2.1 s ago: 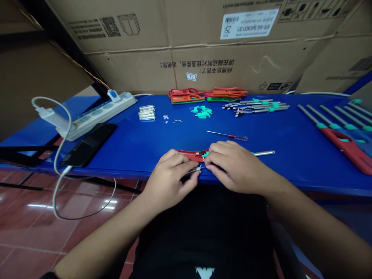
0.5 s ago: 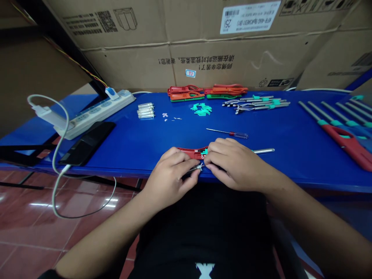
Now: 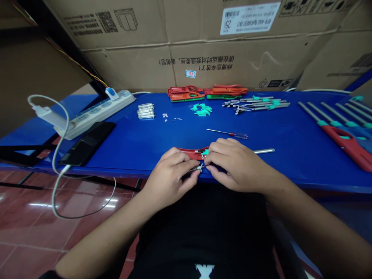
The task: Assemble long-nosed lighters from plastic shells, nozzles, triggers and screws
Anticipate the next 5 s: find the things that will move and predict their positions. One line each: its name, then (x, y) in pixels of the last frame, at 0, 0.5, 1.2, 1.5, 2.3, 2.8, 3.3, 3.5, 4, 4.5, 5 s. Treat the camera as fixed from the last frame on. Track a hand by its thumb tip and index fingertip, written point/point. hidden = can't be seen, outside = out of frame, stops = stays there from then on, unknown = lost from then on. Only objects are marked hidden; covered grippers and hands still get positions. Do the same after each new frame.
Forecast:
small silvery gas cartridge with white tip: (195, 168) (196, 168) (199, 169) (199, 169) (199, 169) (198, 169) (199, 168) (196, 166) (193, 155) (191, 155) (194, 157)
left hand: (200, 171)/(204, 165) (200, 171)/(203, 165) (200, 173)/(204, 165) (200, 173)/(204, 165) (200, 172)/(204, 165) (200, 172)/(203, 166) (200, 173)/(204, 165) (199, 171)/(202, 162) (196, 157)/(204, 152) (195, 157)/(201, 157) (196, 160)/(203, 155)
right hand: (209, 167)/(209, 167) (208, 167)/(208, 167) (208, 169)/(207, 170) (208, 169)/(207, 170) (207, 168)/(206, 168) (206, 168)/(206, 169) (207, 169)/(207, 169) (222, 163)/(218, 155) (239, 160)/(231, 156) (239, 159)/(230, 155) (236, 161)/(228, 151)

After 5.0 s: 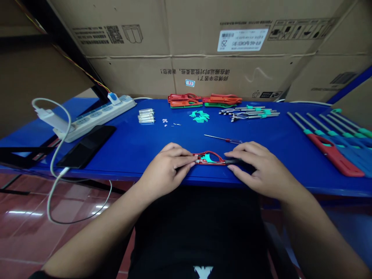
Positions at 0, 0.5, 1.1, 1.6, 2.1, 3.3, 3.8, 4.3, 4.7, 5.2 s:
left hand: (194, 164)/(201, 160) (189, 162)/(199, 160) (190, 163)/(199, 162) (205, 163)/(208, 161) (204, 163)/(208, 163) (206, 165)/(211, 164) (203, 165)/(210, 164) (204, 165)/(210, 166) (204, 165)/(209, 167) (202, 167)/(208, 167)
right hand: (232, 165)/(224, 156) (226, 165)/(218, 159) (222, 164)/(217, 165) (221, 162)/(220, 162) (222, 161)/(221, 163) (223, 162)/(219, 162) (221, 166)/(217, 165) (226, 164)/(222, 164) stops

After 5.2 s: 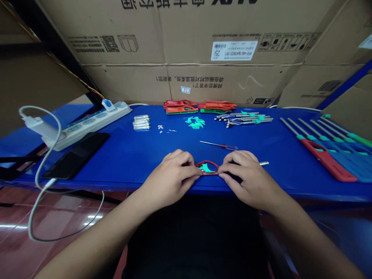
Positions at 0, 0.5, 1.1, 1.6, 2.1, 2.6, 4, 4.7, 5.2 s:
open red lighter shell with green trigger and metal nozzle: (208, 168) (208, 168) (207, 168) (203, 168) (204, 171) (195, 173) (208, 171) stops
small silvery gas cartridge with white tip: hidden (190, 171) (187, 171) (187, 172) (184, 167) (177, 174) hidden hidden hidden
left hand: (198, 175)/(204, 175) (193, 177)/(200, 168) (178, 171)/(185, 170) (178, 171)/(185, 171) (176, 163)/(183, 161) (177, 178)/(186, 157) (200, 178)/(208, 178) (199, 177)/(206, 180) (198, 179)/(206, 182)
right hand: (223, 172)/(217, 174) (222, 173)/(218, 175) (222, 174)/(219, 176) (198, 169)/(195, 171) (193, 167)/(191, 165) (181, 174)/(182, 178) (220, 176)/(216, 177) (220, 177)/(215, 179) (218, 180)/(213, 180)

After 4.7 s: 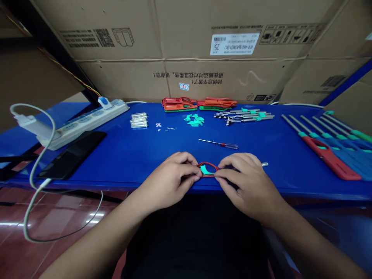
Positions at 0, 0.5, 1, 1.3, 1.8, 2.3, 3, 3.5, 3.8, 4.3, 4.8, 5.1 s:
left hand: (198, 176)/(205, 179) (197, 178)/(205, 181) (198, 178)/(206, 181) (197, 178)/(206, 180) (198, 178)/(202, 172) (197, 178)/(206, 175) (198, 178)/(203, 179) (198, 178)/(203, 180) (197, 180)/(203, 180) (192, 179)/(201, 177) stops
right hand: (220, 176)/(215, 178) (218, 179)/(212, 179) (217, 176)/(208, 175) (216, 176)/(203, 179) (211, 174)/(207, 174) (217, 174)/(215, 173) (220, 176)/(215, 178) (220, 176)/(216, 179) (219, 175)/(215, 178) (224, 176)/(217, 170) (229, 172)/(217, 172) (229, 171)/(218, 171)

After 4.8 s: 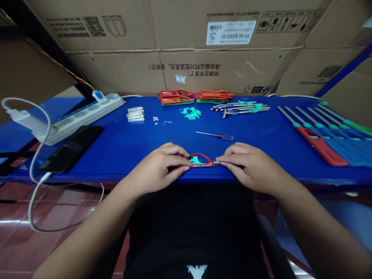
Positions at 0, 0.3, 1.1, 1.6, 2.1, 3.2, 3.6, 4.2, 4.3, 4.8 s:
left hand: (188, 168)/(196, 166) (189, 168)/(196, 166) (189, 167)/(196, 165) (189, 167)/(195, 165) (188, 167)/(195, 165) (189, 166)/(195, 165) (188, 167)/(195, 163) (185, 168)/(193, 152) (186, 169)/(193, 151) (186, 169)/(191, 155)
right hand: (224, 162)/(212, 162) (224, 161)/(214, 161) (223, 159)/(214, 160) (220, 161)/(214, 161) (219, 160)/(214, 161) (216, 164)/(215, 167) (215, 162)/(212, 163) (239, 103)/(234, 103) (226, 107)/(223, 105) (212, 144)/(211, 145)

